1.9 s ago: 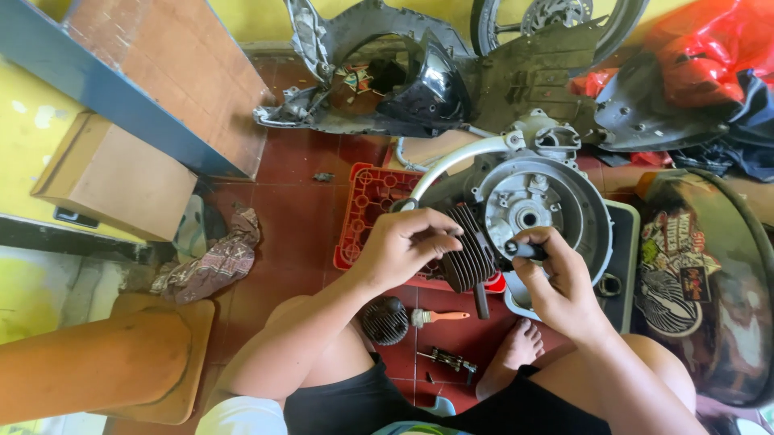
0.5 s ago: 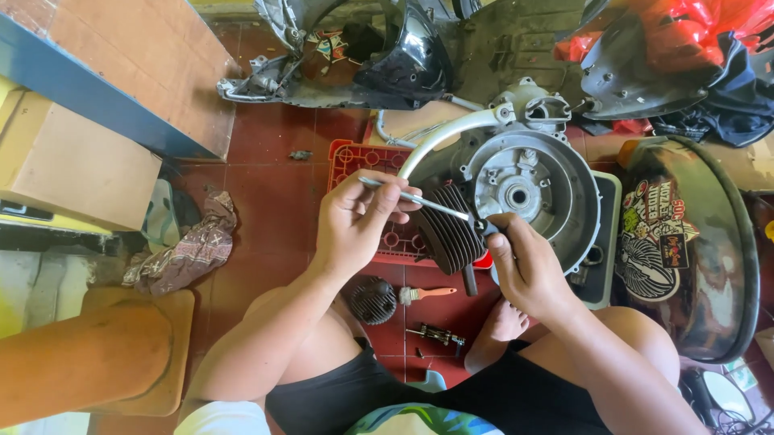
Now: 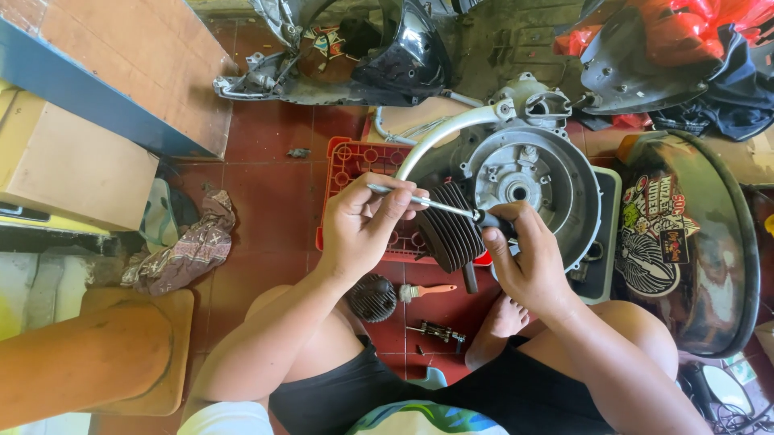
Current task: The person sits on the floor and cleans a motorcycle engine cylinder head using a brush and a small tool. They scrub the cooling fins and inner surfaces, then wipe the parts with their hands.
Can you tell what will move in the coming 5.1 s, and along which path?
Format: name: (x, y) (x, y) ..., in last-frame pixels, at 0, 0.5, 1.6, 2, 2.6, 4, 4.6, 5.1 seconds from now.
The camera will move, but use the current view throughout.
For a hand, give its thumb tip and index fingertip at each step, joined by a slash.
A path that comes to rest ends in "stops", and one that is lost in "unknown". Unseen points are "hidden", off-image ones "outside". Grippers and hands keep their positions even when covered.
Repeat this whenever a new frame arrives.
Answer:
black-handled screwdriver: (469, 215) (466, 226) (472, 241) (473, 248) (457, 280) (435, 296) stops
small metal puller tool: (438, 332) (438, 332) (438, 332) (438, 332) (438, 332) (427, 326) (433, 279) (433, 279)
left hand: (410, 192)/(415, 190) (417, 195)/(423, 191) (463, 235)/(468, 229) (467, 245)/(479, 241) (434, 247)/(436, 187) (418, 200)/(425, 189) (419, 202)/(426, 193) (417, 201)/(423, 187)
right hand: (490, 228)/(491, 214) (482, 234)/(490, 217) (472, 256)/(482, 238) (468, 263)/(476, 252) (451, 287)/(447, 278) (448, 332)/(442, 324) (412, 341)/(420, 336) (411, 342)/(419, 344)

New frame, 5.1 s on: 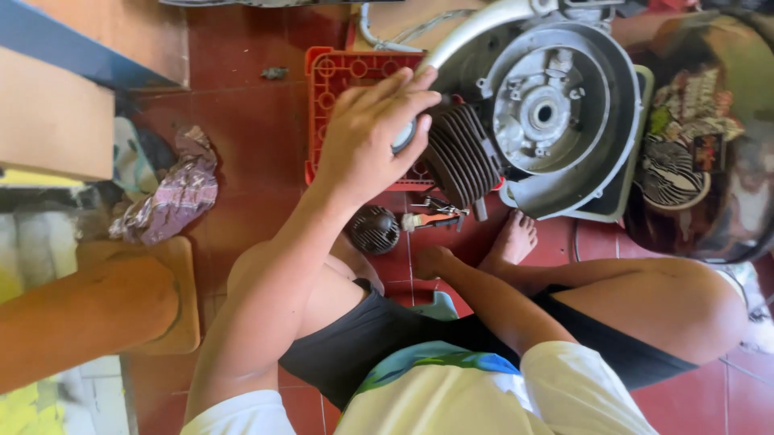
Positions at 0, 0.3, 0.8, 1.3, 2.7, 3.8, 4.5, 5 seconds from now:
engine crankcase with finned cylinder and kick lever: (535, 117) (535, 117) (535, 117) (535, 126) (523, 73) (526, 79) (526, 68) (525, 76)
small dark bolt: hidden hidden (594, 140) hidden hidden hidden (544, 13) (553, 52)
left hand: (426, 118)/(434, 99) (423, 115)/(431, 101) (438, 134)/(440, 125) (401, 80)/(395, 82) (396, 110)/(386, 64) (399, 121)/(390, 73) (392, 124)/(370, 86) (394, 122)/(372, 90)
right hand: (417, 270)/(424, 271) (418, 265)/(425, 254) (554, 134)/(549, 117) (672, 65)/(654, 81) (666, 37)/(642, 55) (663, 32)/(654, 30) (534, 40)/(534, 12) (549, 82)/(545, 63)

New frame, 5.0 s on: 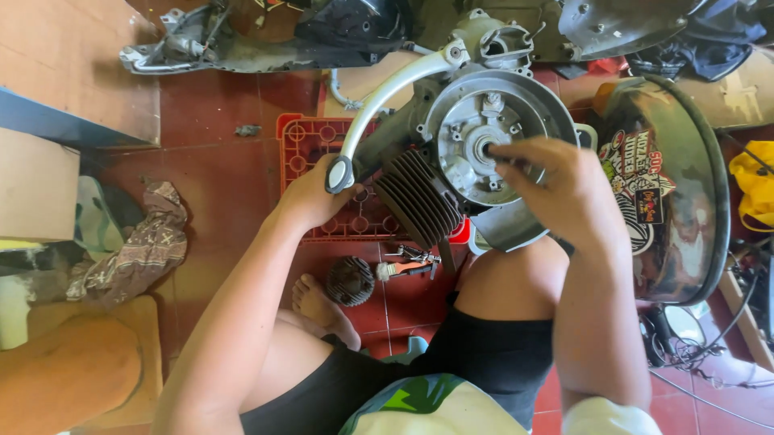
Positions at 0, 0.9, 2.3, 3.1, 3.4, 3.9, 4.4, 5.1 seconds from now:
left hand: (361, 192)/(340, 161) (357, 216)/(350, 182) stops
right hand: (499, 168)/(493, 152) (466, 218)/(463, 212) (458, 214)/(461, 208) (460, 221)/(455, 213) (460, 222)/(458, 212) (464, 223)/(461, 211) (459, 221)/(454, 212) (458, 219)/(452, 211)

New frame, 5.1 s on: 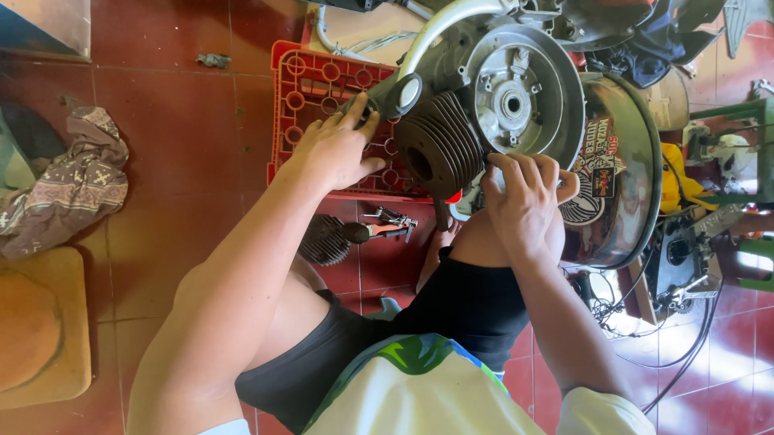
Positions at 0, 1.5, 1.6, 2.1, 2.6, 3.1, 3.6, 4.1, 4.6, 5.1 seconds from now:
orange-handled paintbrush: (376, 230) (376, 230) (376, 230) (376, 230) (376, 230) (376, 230) (376, 230) (376, 230) (389, 233) (405, 238)
small dark bolt: hidden hidden hidden hidden hidden (512, 147) (473, 203) (373, 196) (418, 183) hidden
left hand: (383, 164)/(374, 119) (382, 164)/(375, 119) (382, 165)/(374, 119) (383, 163)/(375, 119) (383, 164)/(374, 120) (382, 162)/(374, 118) (481, 223)/(488, 193) (378, 206)/(383, 193) (419, 192)/(441, 160) (471, 131)/(484, 127)
right hand: (492, 167)/(491, 158) (490, 165)/(496, 164) (491, 166)/(495, 164) (485, 173)/(490, 163) (486, 169)/(491, 160) (513, 158)/(522, 150) (472, 210)/(471, 204) (406, 269)/(404, 264) (380, 231)/(377, 224) (409, 254)/(401, 221)

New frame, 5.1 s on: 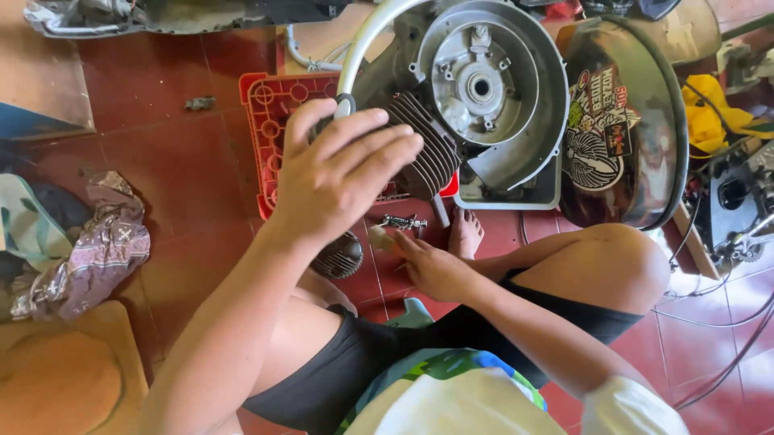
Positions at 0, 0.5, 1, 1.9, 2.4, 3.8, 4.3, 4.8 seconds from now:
orange-handled paintbrush: (397, 248) (527, 156) (529, 169) (492, 164) (487, 175) (506, 164) (568, 140) (535, 166)
left hand: (411, 143)/(417, 139) (398, 117)/(404, 112) (396, 110)/(406, 110) (386, 96)/(405, 108) (399, 101)/(406, 112) (403, 127)/(402, 127) stops
right hand: (407, 261)/(394, 229) (543, 176)/(552, 159) (524, 184)/(532, 193) (473, 157)/(494, 164) (469, 172)/(485, 180) (487, 160)/(494, 163) (552, 135)/(559, 140) (517, 170)/(523, 164)

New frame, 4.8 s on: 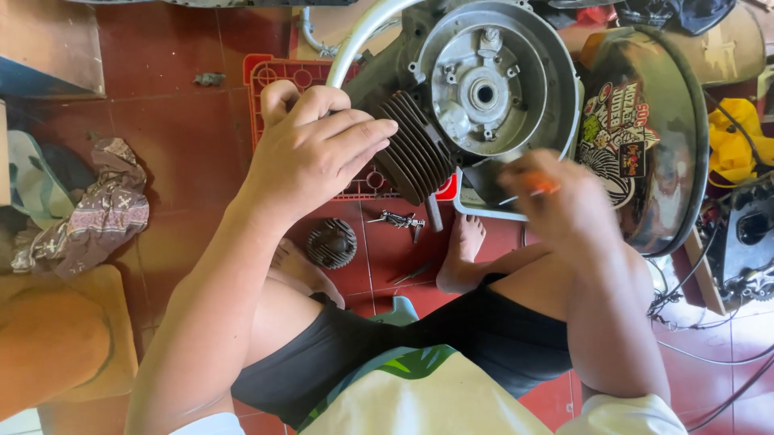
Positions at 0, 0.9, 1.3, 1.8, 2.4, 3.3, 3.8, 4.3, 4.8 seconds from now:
engine crankcase with finned cylinder and kick lever: (475, 97) (475, 97) (475, 97) (475, 97) (472, 97) (459, 94) stops
orange-handled paintbrush: (525, 181) (459, 196) (487, 183) (614, 170) (628, 125) (702, 89) (690, 105) (692, 114) (679, 117)
left hand: (387, 131)/(389, 125) (383, 135)/(384, 127) (382, 140)/(383, 127) (381, 137)/(377, 137) (449, 171)/(459, 165) (457, 165)/(460, 174) (450, 164)/(467, 165) (444, 163)/(457, 172) (450, 160)/(453, 178)
right hand: (509, 183)/(517, 177) (443, 191)/(453, 194) (470, 175)/(470, 172) (628, 145)/(589, 172) (636, 98)/(602, 118) (727, 59)/(652, 76) (698, 75)/(646, 94) (698, 87)/(648, 104) (683, 93)/(634, 107)

